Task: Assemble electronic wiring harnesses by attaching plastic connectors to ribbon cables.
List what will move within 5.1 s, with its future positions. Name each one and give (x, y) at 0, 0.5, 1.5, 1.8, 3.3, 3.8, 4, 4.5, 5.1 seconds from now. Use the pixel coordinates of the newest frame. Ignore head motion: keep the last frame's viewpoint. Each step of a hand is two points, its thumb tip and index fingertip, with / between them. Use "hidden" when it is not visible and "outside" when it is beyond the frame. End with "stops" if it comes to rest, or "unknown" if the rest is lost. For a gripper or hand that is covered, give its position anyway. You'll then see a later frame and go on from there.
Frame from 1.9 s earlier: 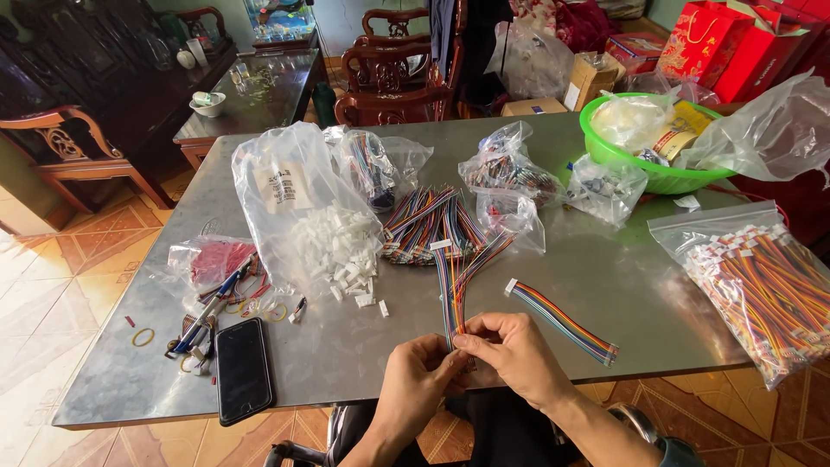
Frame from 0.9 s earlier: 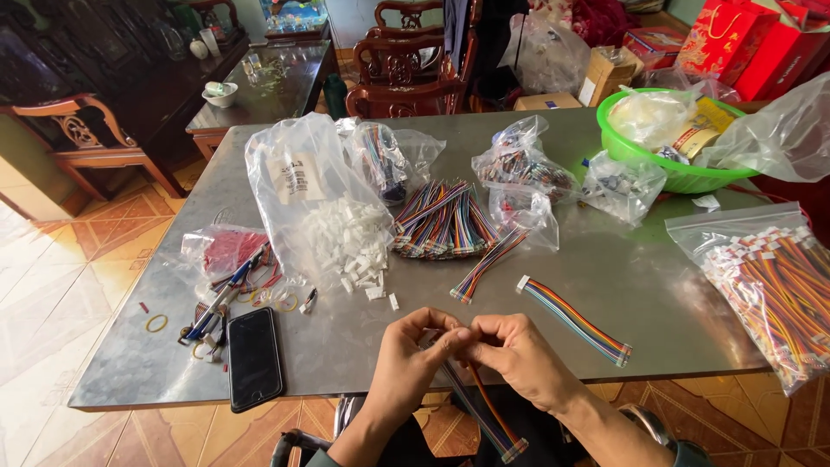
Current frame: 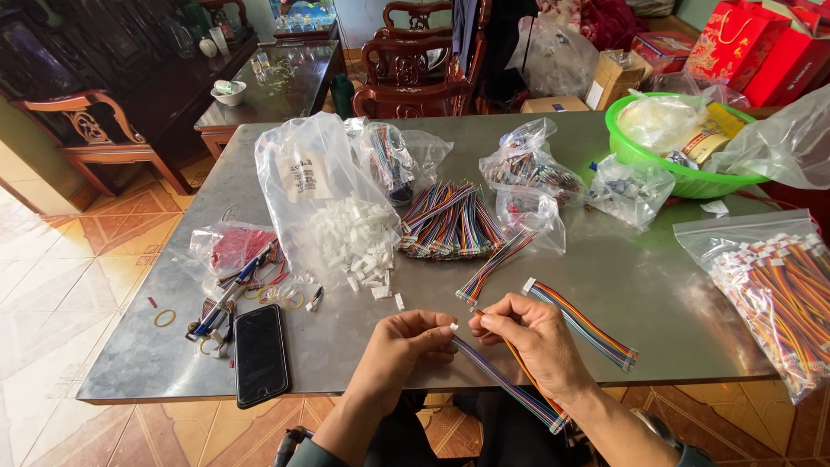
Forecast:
rainbow ribbon cable: (511, 376) (515, 392) (520, 404) (513, 395) (515, 393) (577, 308) (593, 298) (623, 313) (623, 313)
rainbow ribbon cable: (494, 263) (494, 263) (494, 263) (494, 263) (494, 263) (494, 263) (509, 275) (477, 281) (484, 290)
left hand: (451, 331)/(452, 329) (452, 327)/(458, 323) (463, 333)/(463, 325) (458, 331)/(458, 323) (461, 333)/(459, 329) (482, 303)/(459, 273) (469, 295)/(464, 291) (457, 336)/(439, 320) (467, 346)/(439, 335)
right hand: (483, 317)/(478, 326) (475, 331)/(473, 341) (480, 330)/(481, 347) (474, 330)/(474, 339) (468, 332)/(474, 345) (565, 321)/(577, 308) (591, 311)/(597, 304) (513, 321)/(511, 334) (470, 344)/(476, 357)

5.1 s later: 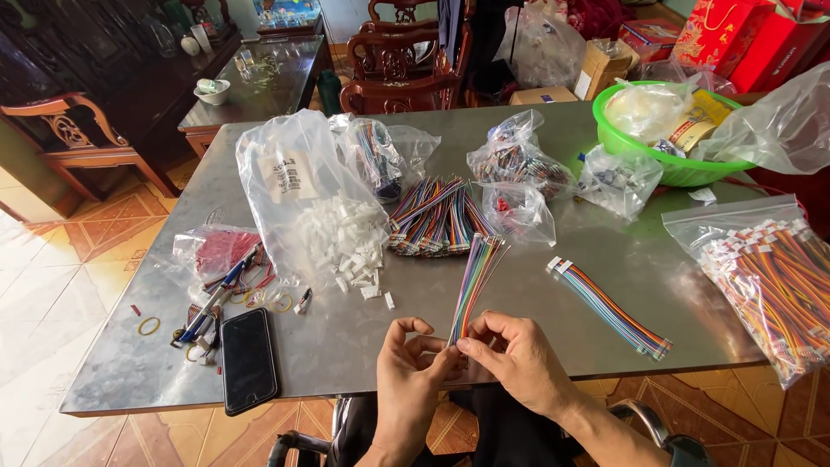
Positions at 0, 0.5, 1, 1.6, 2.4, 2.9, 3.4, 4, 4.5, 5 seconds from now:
rainbow ribbon cable: (472, 288) (486, 298) (488, 298) (493, 299) (514, 337) (486, 394) (492, 389) (488, 360) (494, 330) (495, 329)
small white plastic connector: (389, 300) (389, 300) (389, 300) (389, 300) (389, 300) (389, 300) (389, 300) (389, 300) (400, 297) (419, 304)
left hand: (457, 344)/(430, 334) (464, 350)/(442, 342) (470, 354)/(447, 340) (468, 358)/(440, 341) (499, 395)/(488, 373) (463, 336)/(455, 342) (457, 330)/(451, 334) (445, 317)/(440, 324) (390, 302)/(390, 305) (405, 312)/(406, 306)
right hand: (460, 342)/(467, 355) (458, 344)/(462, 352) (459, 344)/(459, 352) (457, 342)/(463, 353) (505, 300)/(501, 302) (452, 353)/(455, 359) (455, 346)/(483, 357) (450, 330)/(449, 339) (465, 320)/(476, 337) (468, 320)/(478, 336)

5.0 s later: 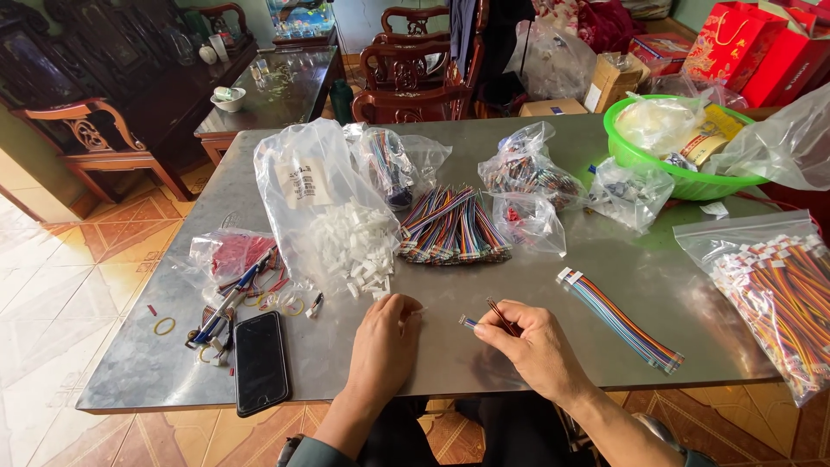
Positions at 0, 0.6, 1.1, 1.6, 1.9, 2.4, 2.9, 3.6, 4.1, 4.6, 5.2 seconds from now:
small white plastic connector: (430, 310) (458, 320) (456, 319) (460, 322) (464, 324) (462, 327) (462, 328) (461, 322) stops
left hand: (416, 318)/(417, 312) (452, 320)/(453, 323) (452, 318)/(461, 309) (455, 320)/(464, 312) (460, 328)/(468, 312) (457, 336)/(464, 317) (453, 333)/(463, 317) (459, 328)/(465, 311) (460, 330)/(468, 315) (454, 326)/(464, 310) (452, 327)/(460, 313)
right hand: (479, 328)/(488, 344) (482, 325)/(485, 343) (475, 332)/(481, 349) (477, 331)/(488, 349) (480, 334)/(495, 354) (476, 333)/(492, 354) (475, 333)/(486, 349) (477, 324)/(482, 344) (477, 327)/(487, 349) (472, 331)/(480, 349) (466, 330)/(469, 343)

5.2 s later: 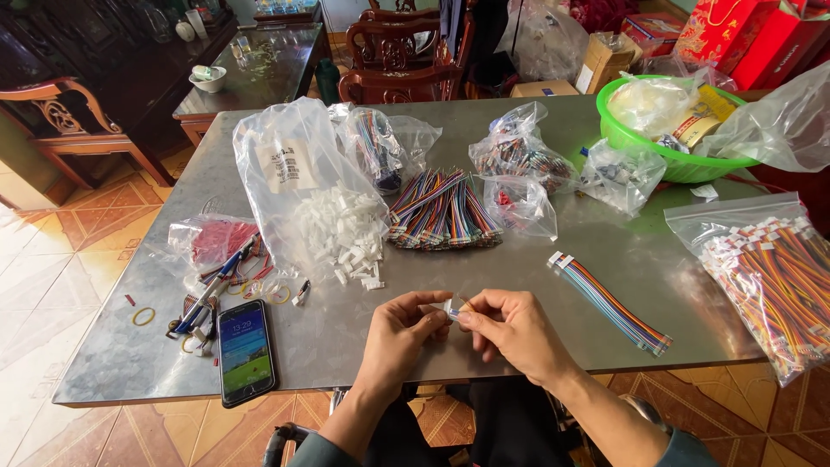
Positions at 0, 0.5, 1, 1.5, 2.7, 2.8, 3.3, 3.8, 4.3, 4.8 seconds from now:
rainbow ribbon cable: (485, 326) (486, 332) (496, 359) (478, 341) (482, 325) (481, 325) (479, 322) stops
left hand: (444, 312)/(452, 298) (444, 314)/(455, 299) (451, 319)/(457, 307) (452, 326)/(462, 313) (445, 314)/(454, 301) (445, 313)/(454, 302) (447, 304)/(450, 322) (447, 304)/(450, 326) (447, 302)/(448, 324) (443, 299)/(443, 326)

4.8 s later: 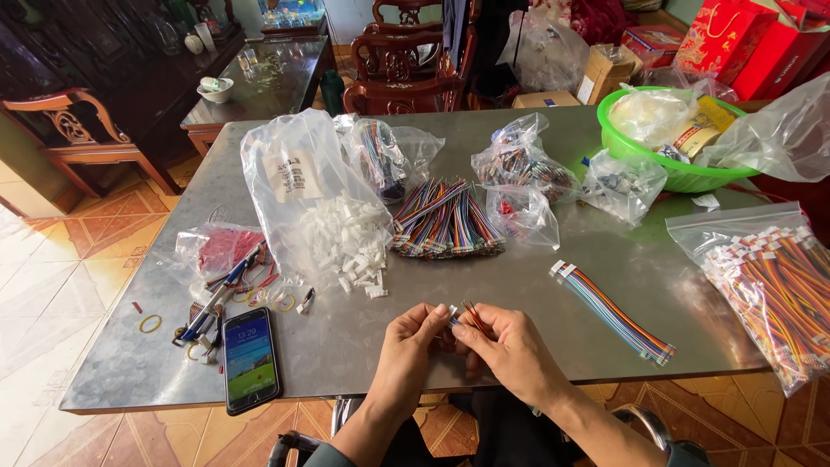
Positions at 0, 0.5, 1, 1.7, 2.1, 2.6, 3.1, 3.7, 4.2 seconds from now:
rainbow ribbon cable: (479, 327) (480, 327) (489, 357) (465, 298) (468, 299) (493, 347) (495, 395) (482, 367) (497, 378)
small white plastic connector: (453, 311) (451, 310) (461, 294) (450, 240) (461, 241) (463, 283) (456, 334) hidden hidden
left hand: (445, 307)/(445, 334) (445, 308)/(445, 332) (457, 315)/(469, 320) (480, 350)/(456, 364) (484, 356)/(458, 361) (503, 356)/(468, 326) (459, 320)/(450, 333) (460, 321)/(449, 327) (467, 325)/(463, 322)
right hand: (456, 328)/(465, 346) (459, 325)/(469, 344) (465, 311)/(466, 327) (465, 338)/(466, 343) (465, 336)/(465, 334) (489, 307)/(490, 310) (461, 341)/(470, 351) (463, 327)/(464, 341) (471, 319)/(470, 335)

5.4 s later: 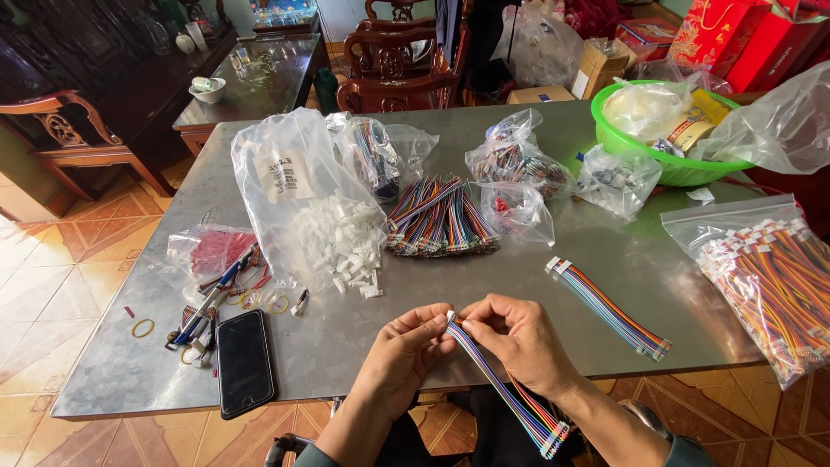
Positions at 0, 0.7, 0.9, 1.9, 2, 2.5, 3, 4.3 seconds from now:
rainbow ribbon cable: (508, 387) (502, 390) (499, 387) (504, 377) (499, 377) (501, 376) (499, 371) (604, 300)
small white plastic connector: (451, 317) (454, 318) (452, 316) (453, 318) (453, 317) (450, 314) (452, 313) (524, 284)
right hand: (466, 322)/(466, 333) (469, 322)/(474, 337) (465, 325)/(461, 335) (465, 317)/(468, 337) (462, 324)/(465, 334) (462, 316)/(462, 330) (460, 323)/(456, 333) (499, 217)/(501, 224)

